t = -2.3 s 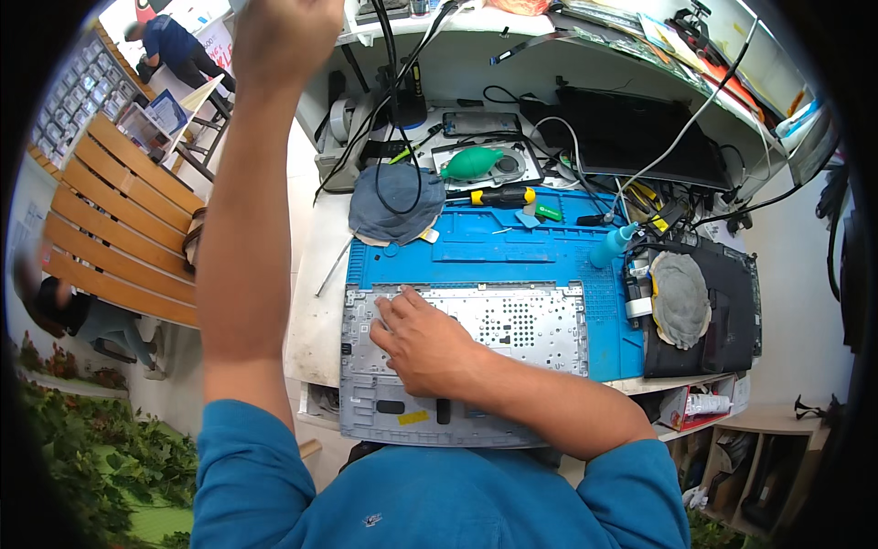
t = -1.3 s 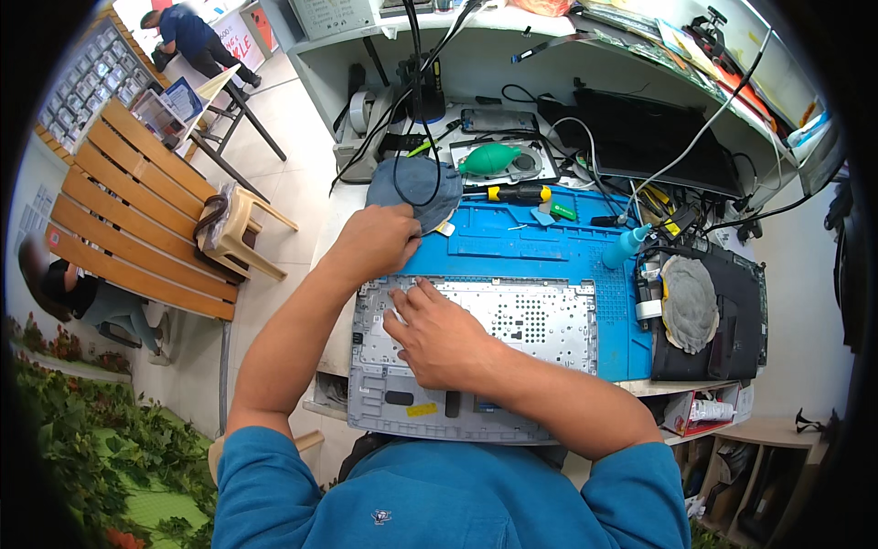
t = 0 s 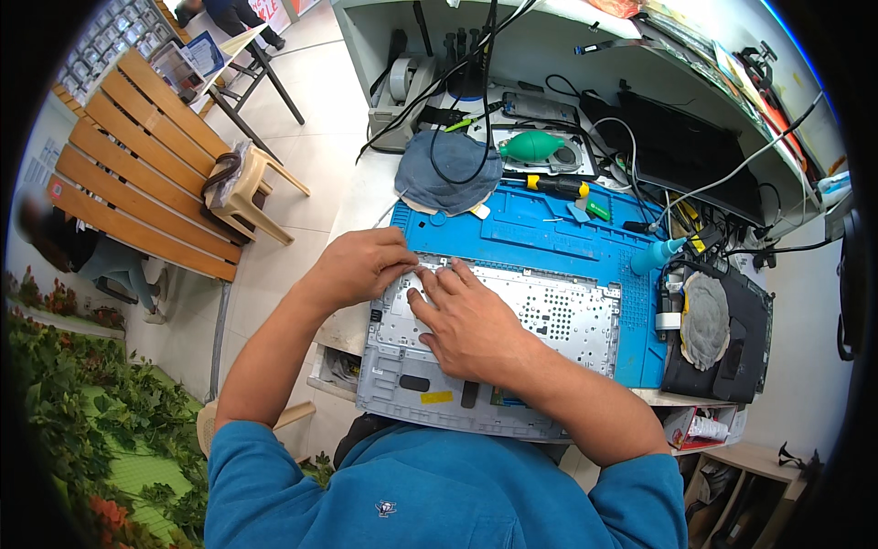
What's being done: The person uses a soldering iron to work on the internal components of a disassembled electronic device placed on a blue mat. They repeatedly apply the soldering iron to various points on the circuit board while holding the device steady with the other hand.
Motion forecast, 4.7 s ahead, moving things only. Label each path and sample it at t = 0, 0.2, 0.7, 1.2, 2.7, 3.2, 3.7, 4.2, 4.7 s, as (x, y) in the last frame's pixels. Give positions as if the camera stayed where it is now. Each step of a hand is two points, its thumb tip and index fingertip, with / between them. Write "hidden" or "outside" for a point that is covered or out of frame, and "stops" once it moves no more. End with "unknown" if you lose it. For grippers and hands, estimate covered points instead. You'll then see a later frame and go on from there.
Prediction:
left hand: (406, 270)/(409, 263) (402, 270)/(408, 262) (395, 278)/(409, 269) (393, 281)/(409, 269) (413, 35)/(411, 47) outside outside outside outside

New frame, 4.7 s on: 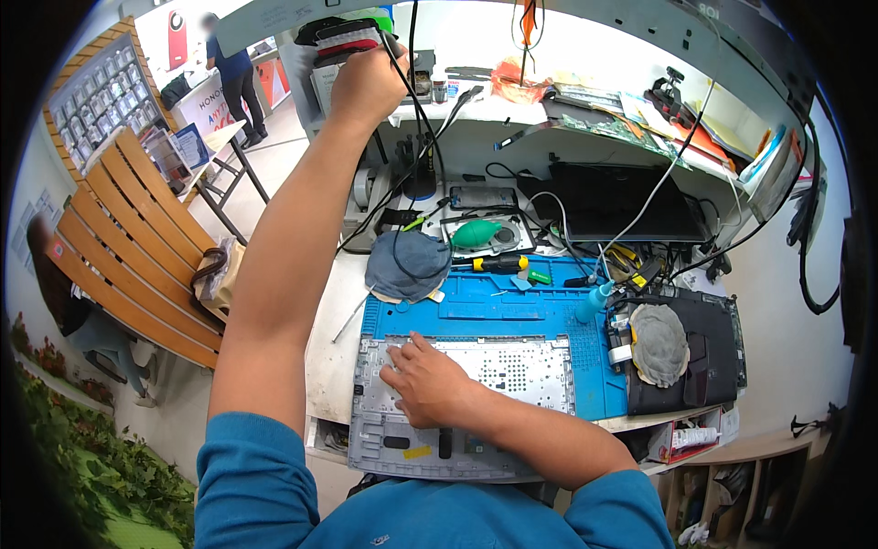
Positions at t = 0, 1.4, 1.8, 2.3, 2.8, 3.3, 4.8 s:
black corded soldering iron: (388, 48) (173, 336) (266, 367) (204, 349) (193, 394) (238, 388) (331, 361)
left hand: (411, 54)/(401, 56) (156, 284)/(169, 308) (257, 365)/(267, 354) (220, 368)/(218, 360) (194, 388)/(189, 386) (227, 382)/(240, 386) (366, 354)/(361, 349)

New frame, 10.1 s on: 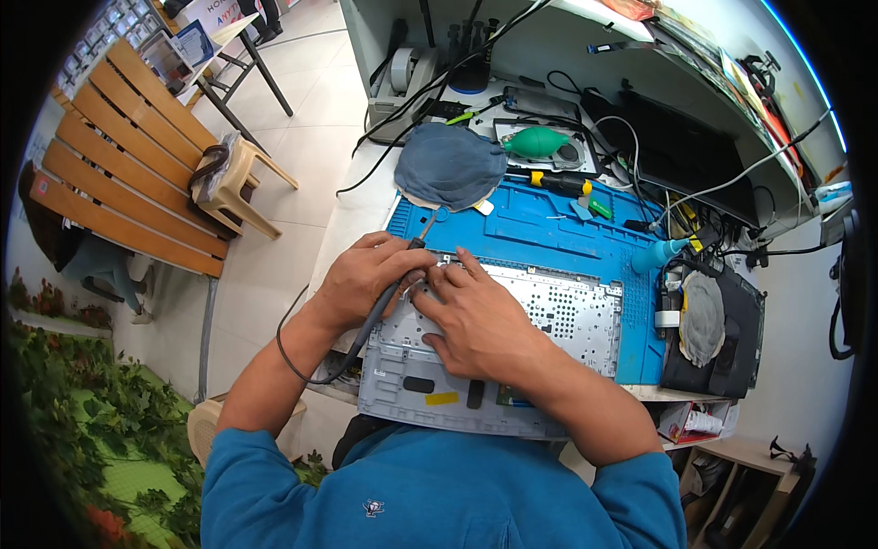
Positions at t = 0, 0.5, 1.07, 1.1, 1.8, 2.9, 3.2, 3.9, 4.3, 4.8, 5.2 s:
black corded soldering iron: (394, 284) (386, 283) (341, 297) (341, 299) (348, 303) (337, 303) (336, 301) (330, 296) (326, 299) (469, 324) (580, 288)
left hand: (414, 274)/(431, 258) (407, 270)/(421, 253) (376, 302)/(376, 280) (378, 306)/(377, 281) (382, 305)/(379, 284) (375, 308)/(372, 278) (375, 307)/(370, 277) (369, 304)/(363, 277) (366, 303)/(361, 277) (518, 327)/(533, 305) (596, 310)/(613, 281)
right hand: (434, 336)/(423, 294) (433, 335)/(423, 293) (431, 333)/(422, 278) (431, 332)/(421, 275) (432, 334)/(408, 272) (592, 317)/(616, 306) (590, 314)/(618, 301) (608, 328)/(607, 311) stops

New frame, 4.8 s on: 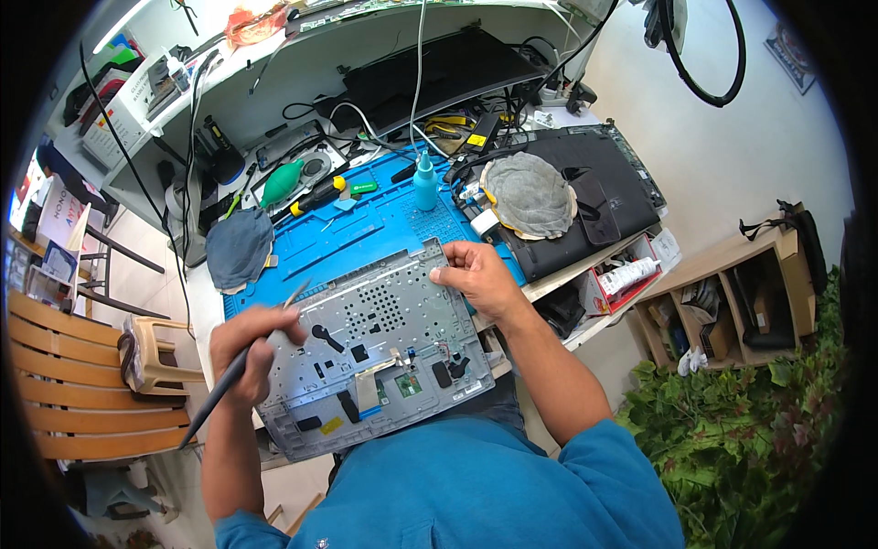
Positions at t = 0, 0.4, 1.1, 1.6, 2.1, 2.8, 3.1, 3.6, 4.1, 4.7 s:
black corded soldering iron: (241, 362) (368, 267) (374, 266) (381, 268) (380, 271) (348, 304) (351, 311) stops
left hand: (273, 344)/(294, 317) (399, 271)/(396, 238) (410, 274)/(399, 240) (414, 278)/(408, 241) (412, 260)/(406, 233) (391, 294)/(380, 284) (394, 296)/(389, 286) stops
right hand: (431, 274)/(424, 264) (431, 277)/(422, 263) (425, 249)/(427, 270) (421, 272)/(418, 270) stops

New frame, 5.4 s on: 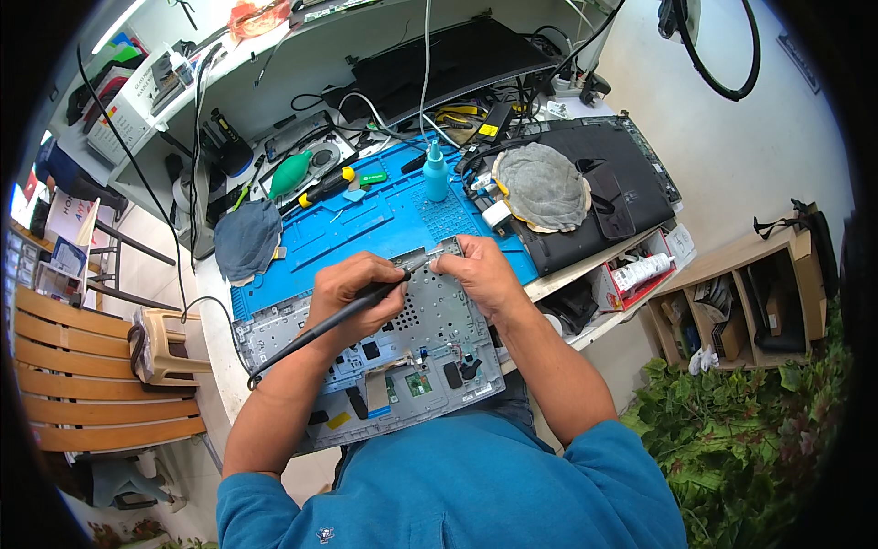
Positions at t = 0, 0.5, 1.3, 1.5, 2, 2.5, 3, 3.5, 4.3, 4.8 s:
black corded soldering iron: (359, 305) (381, 261) (391, 261) (393, 260) (393, 259) (382, 257) (382, 254) (385, 256) (283, 242) (361, 273)
left hand: (403, 289)/(398, 280) (423, 253)/(417, 220) (421, 274)/(422, 223) (423, 276)/(423, 221) (419, 279)/(426, 223) (418, 276)/(422, 215) (418, 274)/(419, 214) (420, 277)/(422, 217) (322, 193)/(349, 177) (401, 302)/(395, 235)
right hand: (433, 263)/(425, 259) (431, 262)/(426, 260) (430, 264)/(429, 262) (432, 265)/(428, 262) (434, 267)/(430, 262) (447, 290)/(437, 278) stops

